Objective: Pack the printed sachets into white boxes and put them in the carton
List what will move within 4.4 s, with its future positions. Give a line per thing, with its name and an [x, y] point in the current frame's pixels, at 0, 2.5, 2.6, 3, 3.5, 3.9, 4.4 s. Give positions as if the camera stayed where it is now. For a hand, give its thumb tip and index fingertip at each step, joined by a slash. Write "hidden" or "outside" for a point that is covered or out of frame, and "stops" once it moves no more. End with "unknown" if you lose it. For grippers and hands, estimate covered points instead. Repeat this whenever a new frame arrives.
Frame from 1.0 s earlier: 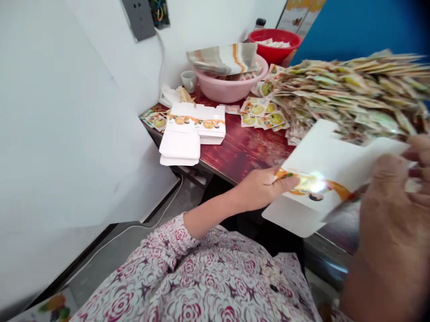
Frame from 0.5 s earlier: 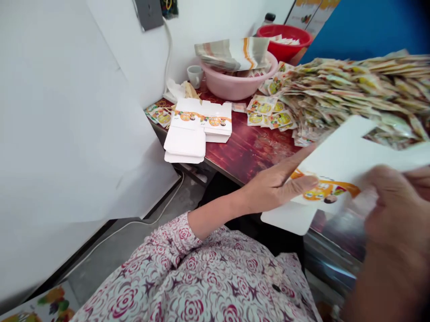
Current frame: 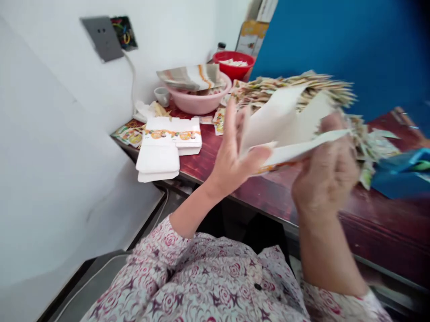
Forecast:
white printed cardboard box: [290, 132] [266, 166] [269, 162] [265, 162] [259, 162] [260, 163] [257, 166]
left hand: [267, 138]/[231, 96] [263, 179]/[265, 148] [265, 178]/[265, 141] [246, 166]/[267, 152] [257, 173]/[258, 168] [254, 170]/[256, 164] [259, 179]/[244, 137]

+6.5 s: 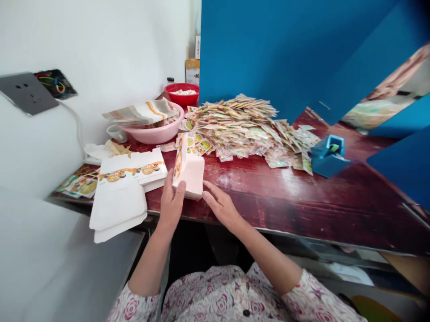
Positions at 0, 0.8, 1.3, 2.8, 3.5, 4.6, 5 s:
small stack of printed sachets: hidden hidden hidden [232, 205] [229, 211] [230, 209] [237, 217]
loose bunch of printed sachets: hidden [243, 141] [248, 160] [264, 171] stops
left hand: [183, 183]/[173, 169] [190, 188]/[168, 171] [230, 210]/[234, 190] [224, 208]/[226, 208] [224, 214]/[229, 214] [222, 212]/[226, 210] [226, 217]/[236, 215]
right hand: [204, 191]/[199, 181] [238, 130]/[233, 127] [256, 167]/[247, 158] [244, 197]/[241, 188] [233, 208]/[230, 214] [216, 181]/[211, 179] [240, 200]/[235, 206]

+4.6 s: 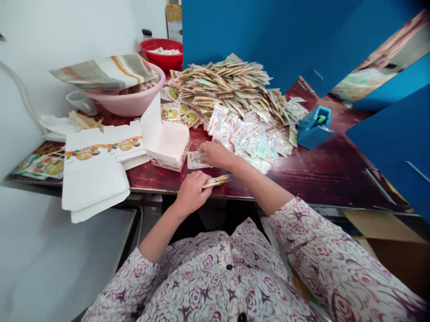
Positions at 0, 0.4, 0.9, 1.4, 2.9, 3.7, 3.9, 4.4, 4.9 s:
small stack of printed sachets: [216, 182] [222, 188] [225, 182] [225, 183] stops
left hand: [208, 185]/[212, 183] [212, 190]/[222, 187] [215, 184]/[223, 179] [216, 185]/[221, 176] [218, 187]/[228, 181] [217, 187]/[225, 181] [217, 189]/[227, 183] [216, 194]/[226, 188] [215, 194]/[225, 188]
right hand: [203, 156]/[198, 154] [226, 172]/[221, 179] [249, 166]/[251, 166] [259, 157]/[263, 148] [253, 148]/[256, 140] [236, 166]/[235, 169] [232, 171]/[229, 171] [232, 174]/[228, 164] [235, 177]/[231, 166]

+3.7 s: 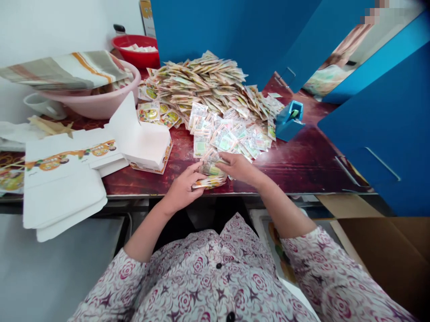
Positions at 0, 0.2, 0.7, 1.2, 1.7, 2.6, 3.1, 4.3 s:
left hand: [200, 186]/[208, 179] [200, 188]/[209, 181] [200, 193]/[208, 186] [199, 193]/[208, 186] [199, 191]/[207, 186] [199, 190]/[206, 185] [196, 188]/[205, 170] [198, 187]/[207, 177]
right hand: [218, 163]/[217, 166] [214, 169]/[211, 169] [214, 172]/[210, 162] [217, 175]/[214, 164] [216, 175]/[208, 172] [231, 163]/[218, 161] [208, 169]/[199, 171] [212, 140]/[210, 136]

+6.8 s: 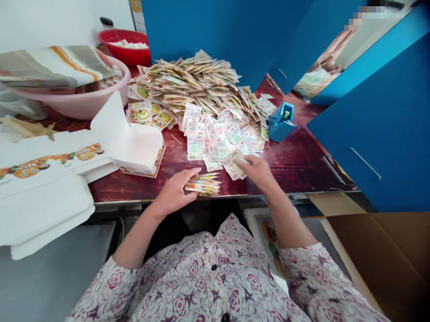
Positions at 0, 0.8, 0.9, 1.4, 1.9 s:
right hand: [237, 162]/[239, 164] [217, 158]/[218, 155] [207, 168]/[204, 169] [224, 166]/[225, 158] [241, 171]/[242, 171]

